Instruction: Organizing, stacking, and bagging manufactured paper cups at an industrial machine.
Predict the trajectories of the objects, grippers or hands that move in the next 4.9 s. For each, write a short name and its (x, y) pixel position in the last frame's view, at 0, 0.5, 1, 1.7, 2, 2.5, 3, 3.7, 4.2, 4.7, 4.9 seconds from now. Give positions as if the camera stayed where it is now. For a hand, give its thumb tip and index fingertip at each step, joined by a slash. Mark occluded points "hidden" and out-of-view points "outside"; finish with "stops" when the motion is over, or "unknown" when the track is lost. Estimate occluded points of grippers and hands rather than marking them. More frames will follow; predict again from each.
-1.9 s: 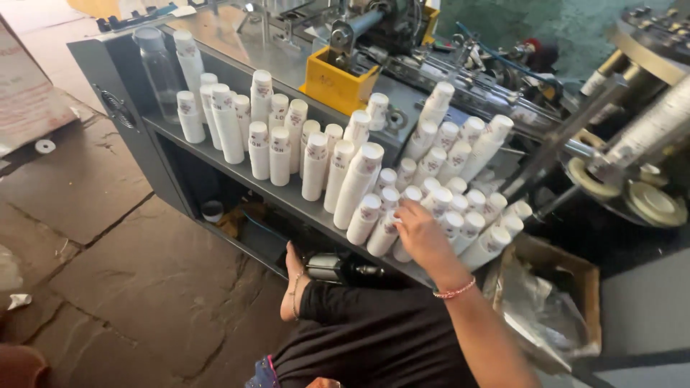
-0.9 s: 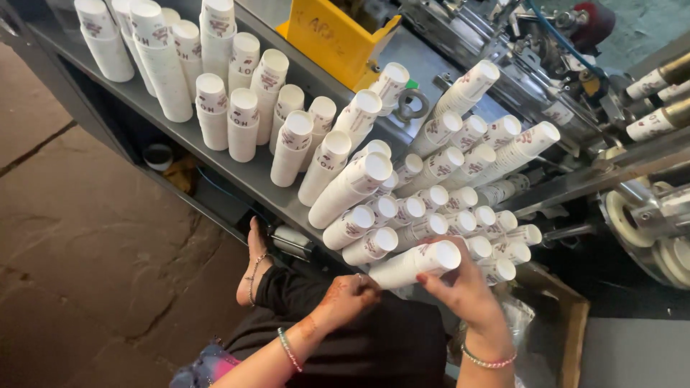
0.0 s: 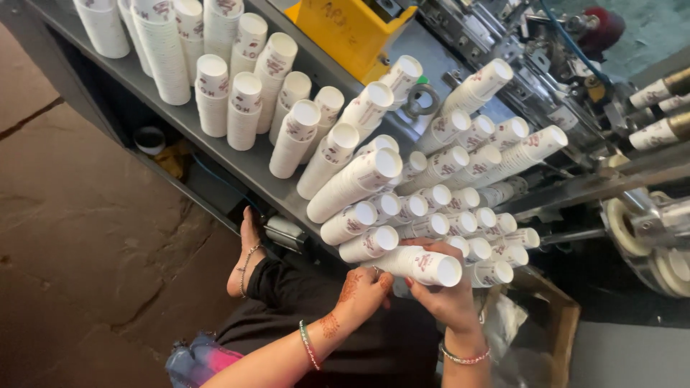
short stack of white paper cups: (418, 265) (472, 304) (390, 267) stops
tall stack of white paper cups: (354, 184) (354, 184) (349, 180) (345, 184) (344, 197) (457, 336) (459, 277) (462, 267) (540, 316) (431, 283) (432, 285)
left hand: (389, 275)/(390, 291) (402, 285)/(393, 285) (309, 220)/(304, 206) (319, 223)/(307, 200) (313, 227)/(306, 201) (391, 334)/(391, 292) (358, 271)/(362, 263) (388, 274)/(377, 279) (385, 280)/(372, 292) (375, 290)/(364, 298) (390, 290)/(377, 299)
right hand: (408, 282)/(428, 250) (457, 315)/(491, 286) (399, 286)/(408, 269) (359, 177)/(368, 146) (356, 206)/(378, 169) (385, 334)/(395, 298) (407, 281)/(425, 254) (399, 275)/(412, 246) (438, 289)/(455, 258) (387, 294)/(398, 279) (402, 299)/(415, 280)

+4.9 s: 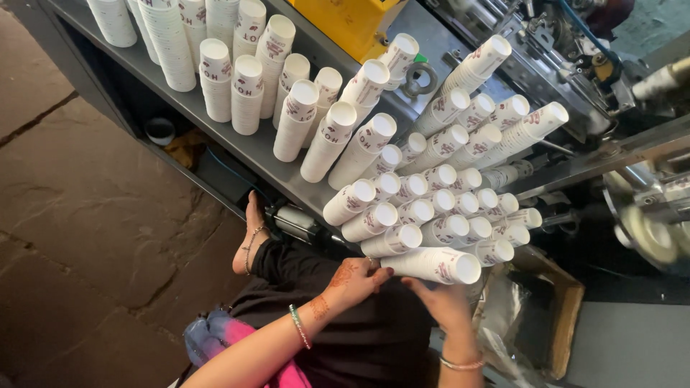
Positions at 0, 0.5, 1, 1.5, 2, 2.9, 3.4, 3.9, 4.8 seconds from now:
tall stack of white paper cups: (431, 265) (445, 265) (445, 261) (451, 272) (452, 281) (420, 250) (413, 241) (460, 281) (412, 262)
left hand: (391, 270)/(379, 279) (416, 279)/(394, 290) (411, 275)/(404, 291) (374, 258)/(367, 261) (398, 269)/(403, 267) (390, 260)/(377, 265) (390, 255)/(381, 272) (373, 278)/(360, 282) (341, 274)/(339, 269)
right hand: (403, 280)/(417, 262) (428, 277)/(447, 260) (421, 268)/(451, 252) (428, 278)/(453, 251) (445, 292)/(471, 267) (404, 260)/(426, 232) (399, 251)/(421, 230) (435, 289)/(454, 263) (558, 275)/(572, 252)

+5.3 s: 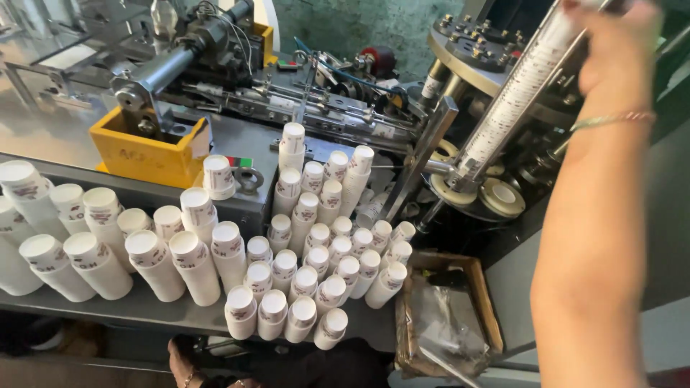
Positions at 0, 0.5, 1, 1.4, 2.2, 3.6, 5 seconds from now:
long stack of white paper cups: (555, 32) (592, 33) (318, 356) (378, 349) (362, 290) (387, 306) (326, 310)
right hand: (565, 9)/outside (529, 87)/(545, 72) (368, 376)/(362, 346) (316, 381)/(320, 342) (332, 322)/(340, 290) (380, 383)/(376, 344) (324, 325)/(331, 293)

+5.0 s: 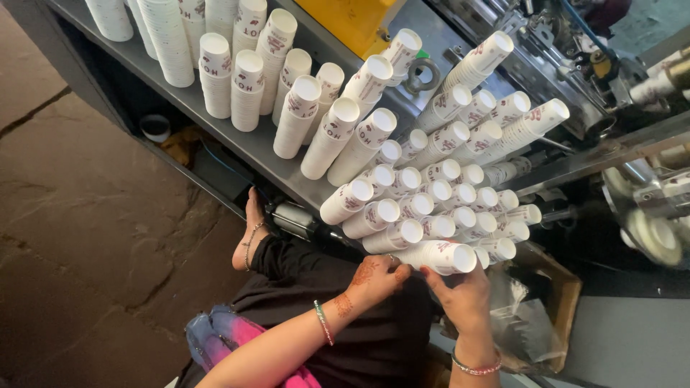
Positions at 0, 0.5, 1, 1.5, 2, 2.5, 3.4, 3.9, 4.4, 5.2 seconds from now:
long stack of white paper cups: (433, 257) (477, 311) (537, 275) (578, 86) (675, 111) hidden hidden hidden hidden hidden
tall stack of printed paper cups: (528, 127) (528, 127) (528, 127) (526, 128) (595, 131) (427, 267) (434, 252) (437, 253) (423, 253) (423, 253)
left hand: (408, 268)/(403, 274) (400, 270)/(385, 261) (419, 272)/(408, 273) (370, 286)/(364, 287) (370, 274)/(365, 274) (407, 240)/(410, 229) (403, 257)/(398, 265) (415, 263)/(410, 277) (374, 286)/(368, 295) unknown
right hand: (423, 268)/(444, 243) (461, 327)/(478, 296) (524, 297)/(538, 262) (538, 107)/(570, 89) (565, 146)/(601, 121) (404, 276)/(419, 262) (418, 269)/(433, 260) (430, 262)/(453, 248) (522, 130)/(548, 129) (421, 336)/(427, 330)

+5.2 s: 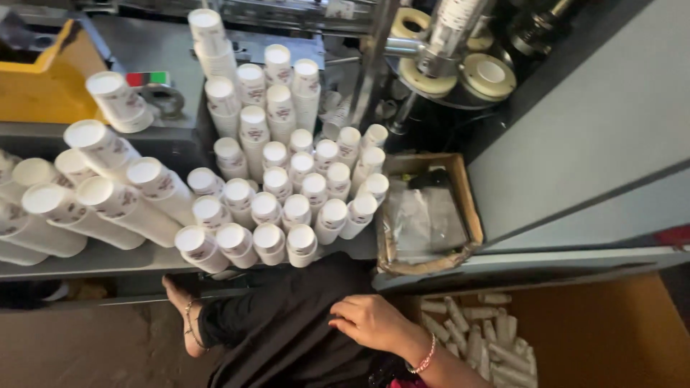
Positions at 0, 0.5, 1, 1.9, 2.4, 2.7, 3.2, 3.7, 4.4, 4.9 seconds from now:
tall stack of printed paper cups: (302, 246) (302, 246) (302, 246) (302, 246) (302, 246) (302, 246) (302, 246) (308, 310) (332, 360) hidden
clear plastic bag: hidden (428, 227) (411, 224) (387, 288) (368, 306) (363, 331) (365, 257) (315, 334) (331, 361) hidden
right hand: (333, 324)/(337, 314) (404, 270)/(403, 262) (416, 224)/(414, 219) (409, 283)/(404, 282) (371, 286)/(370, 289) (338, 292)/(342, 292) (328, 235)/(328, 233) (294, 266)/(293, 261) (353, 353)/(366, 328) (398, 241)/(405, 232)

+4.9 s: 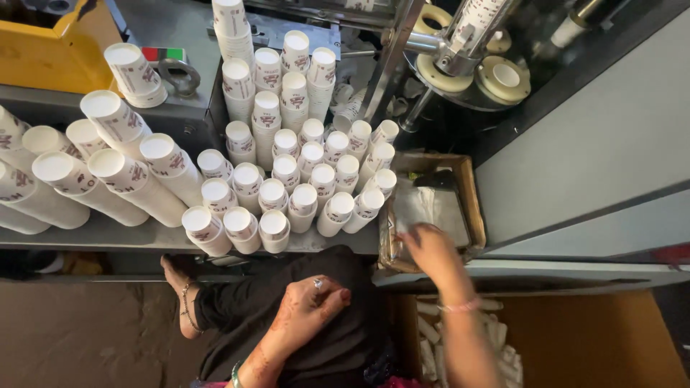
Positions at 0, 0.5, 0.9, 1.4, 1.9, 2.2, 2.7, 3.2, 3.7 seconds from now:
clear plastic bag: (423, 216) (414, 220) (361, 283) (342, 310) (345, 324) (348, 319) (341, 334) (348, 309) (330, 276)
short stack of white paper cups: (335, 213) (335, 213) (335, 213) (335, 213) (303, 233) (301, 233) (301, 233) (301, 233) (319, 260)
left hand: (344, 295)/(342, 295) (345, 272)/(346, 276) (340, 265)/(343, 264) (325, 279)/(324, 276) (321, 309)/(314, 310) (309, 308)/(324, 291) (309, 285)/(315, 289) (323, 288)/(321, 288) (294, 259)/(295, 254)
right hand: (406, 237)/(413, 229) (439, 237)/(438, 228) (373, 288)/(373, 284) (349, 291)/(349, 291) (309, 236)/(322, 223) (332, 258)/(329, 246) (343, 275)/(345, 285) (335, 250)/(335, 251) (324, 238)/(326, 236)

